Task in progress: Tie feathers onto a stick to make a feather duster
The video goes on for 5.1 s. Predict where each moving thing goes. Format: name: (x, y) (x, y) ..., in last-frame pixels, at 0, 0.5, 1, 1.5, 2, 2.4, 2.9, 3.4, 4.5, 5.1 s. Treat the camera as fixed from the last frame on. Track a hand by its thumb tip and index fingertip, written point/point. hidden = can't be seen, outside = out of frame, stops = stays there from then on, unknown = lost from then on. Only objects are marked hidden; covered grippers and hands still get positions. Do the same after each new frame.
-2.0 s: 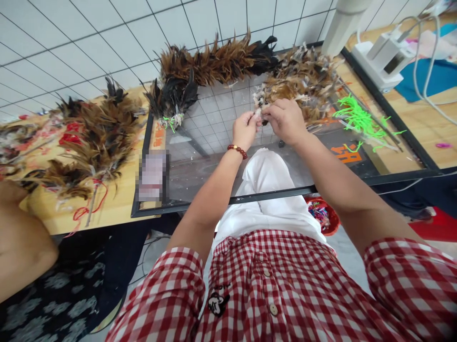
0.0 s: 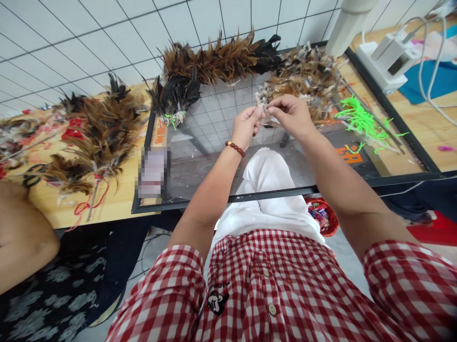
small bunch of feathers: (260, 114) (251, 107) (259, 118) (264, 117) (253, 111) (249, 109) (260, 116) (266, 117) (266, 118) (265, 123)

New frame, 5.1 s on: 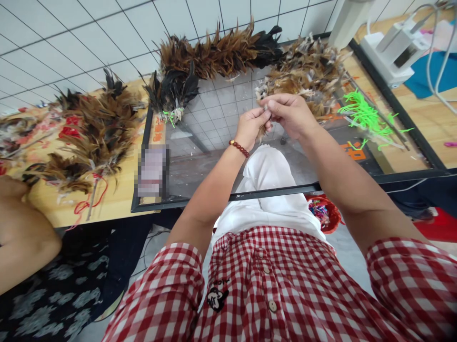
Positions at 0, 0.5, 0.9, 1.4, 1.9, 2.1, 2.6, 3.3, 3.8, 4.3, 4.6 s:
small bunch of feathers: (265, 120) (266, 122) (240, 110) (238, 110) (244, 106) (247, 109) (256, 110) (246, 107) (251, 107) (259, 108) (250, 102)
left hand: (272, 102)/(271, 113) (272, 105)/(273, 104) (242, 94)/(242, 98) (237, 93)/(239, 97) (243, 88)/(246, 90) (248, 90)/(251, 95) (262, 95)/(259, 103) (248, 91)/(246, 97) (253, 88)/(253, 96) (264, 100)/(260, 103) (244, 83)/(247, 87)
right hand: (268, 98)/(267, 107) (267, 98)/(270, 108) (266, 95)/(272, 96) (259, 90)/(265, 101) (255, 96)/(258, 102) (256, 93)/(255, 97) (258, 92)/(261, 100) (264, 105)/(268, 108) (258, 104)/(262, 110) (266, 89)/(270, 100) (259, 99)/(265, 107)

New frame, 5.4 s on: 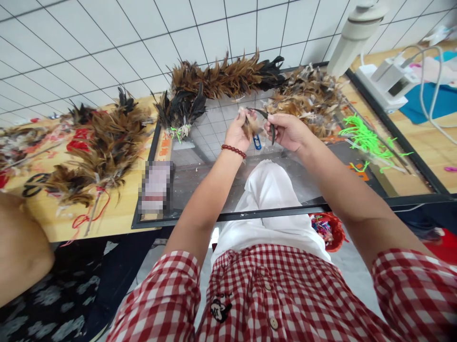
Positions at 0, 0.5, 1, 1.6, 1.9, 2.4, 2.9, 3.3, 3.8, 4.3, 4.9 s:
small bunch of feathers: (246, 123) (255, 126) (260, 123) (262, 127) (262, 125) (265, 126) (265, 134) (240, 124) (241, 130) (254, 130) (255, 130)
left hand: (242, 108)/(248, 106) (253, 111)/(260, 107) (257, 107)/(260, 107) (264, 108)/(265, 112) (266, 109)/(265, 115) (260, 105)/(267, 113) (266, 112)/(271, 119) (232, 109)/(241, 103) (239, 113)/(241, 113) (256, 115)/(258, 116) (253, 113)/(255, 114)
right hand: (263, 118)/(269, 124) (256, 122)/(263, 128) (261, 113)/(267, 116) (265, 110)/(273, 117) (263, 115)/(271, 118) (265, 113)/(272, 112) (267, 116)/(273, 123) (272, 106)/(270, 114) (274, 123)/(276, 124) (263, 124)/(265, 127) (274, 103)/(273, 113)

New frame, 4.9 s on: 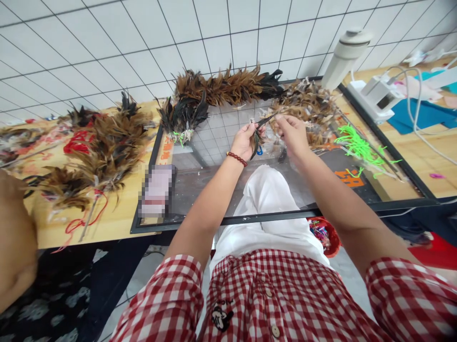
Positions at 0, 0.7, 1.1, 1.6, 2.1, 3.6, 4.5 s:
small bunch of feathers: (256, 137) (261, 143) (261, 140) (261, 139) (265, 143) (264, 139) (269, 141)
left hand: (254, 121)/(256, 121) (267, 124)/(266, 127) (265, 121)/(265, 125) (264, 121)/(264, 126) (270, 124)/(268, 131) (268, 121)/(266, 127) (282, 127)/(275, 136)
right hand: (275, 112)/(273, 121) (262, 142)/(279, 144) (263, 138)/(277, 141) (268, 122)/(276, 126) (268, 125)/(271, 127) (264, 123)/(275, 127) (270, 121)/(274, 128)

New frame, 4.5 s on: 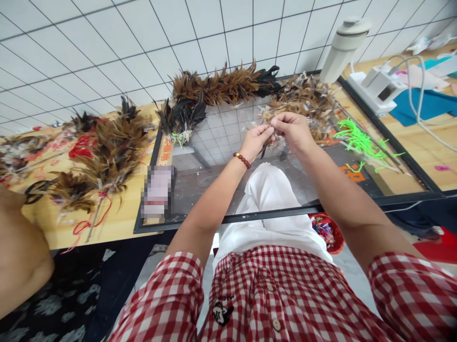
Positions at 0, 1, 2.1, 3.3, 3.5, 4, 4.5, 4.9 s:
small bunch of feathers: (266, 139) (255, 135) (260, 138) (252, 134) (242, 131) (255, 129) (263, 134) (263, 134)
left hand: (279, 124)/(273, 133) (256, 116)/(257, 124) (263, 119)/(264, 126) (254, 114)/(256, 122) (242, 114)/(245, 121) (257, 121)/(259, 127) (268, 130)/(268, 136) (268, 130)/(268, 136)
right hand: (266, 118)/(271, 126) (275, 123)/(275, 128) (268, 123)/(276, 126) (266, 128)/(270, 129) (269, 136)/(267, 135) (271, 129)/(268, 130) stops

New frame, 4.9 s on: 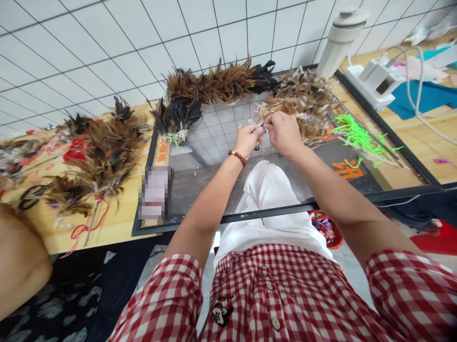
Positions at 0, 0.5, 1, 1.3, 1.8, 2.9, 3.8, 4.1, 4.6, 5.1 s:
small bunch of feathers: (260, 131) (259, 134) (259, 137) (245, 133) (228, 131) (248, 130) (243, 129) (242, 129) (245, 133) (259, 131)
left hand: (264, 127)/(264, 134) (269, 123)/(266, 132) (273, 124)/(268, 134) (249, 112)/(249, 122) (223, 117)/(224, 120) (250, 116)/(250, 125) (243, 113)/(245, 122) (241, 114)/(244, 123) (245, 112)/(245, 123) (266, 125)/(263, 134)
right hand: (266, 124)/(264, 126) (258, 118)/(266, 126) (260, 120)/(267, 127) (268, 115)/(268, 117) (260, 119)/(259, 123) (244, 119)/(254, 117) (268, 109)/(272, 112) (264, 117)/(268, 122) (250, 126)/(252, 130) (255, 107)/(261, 119)

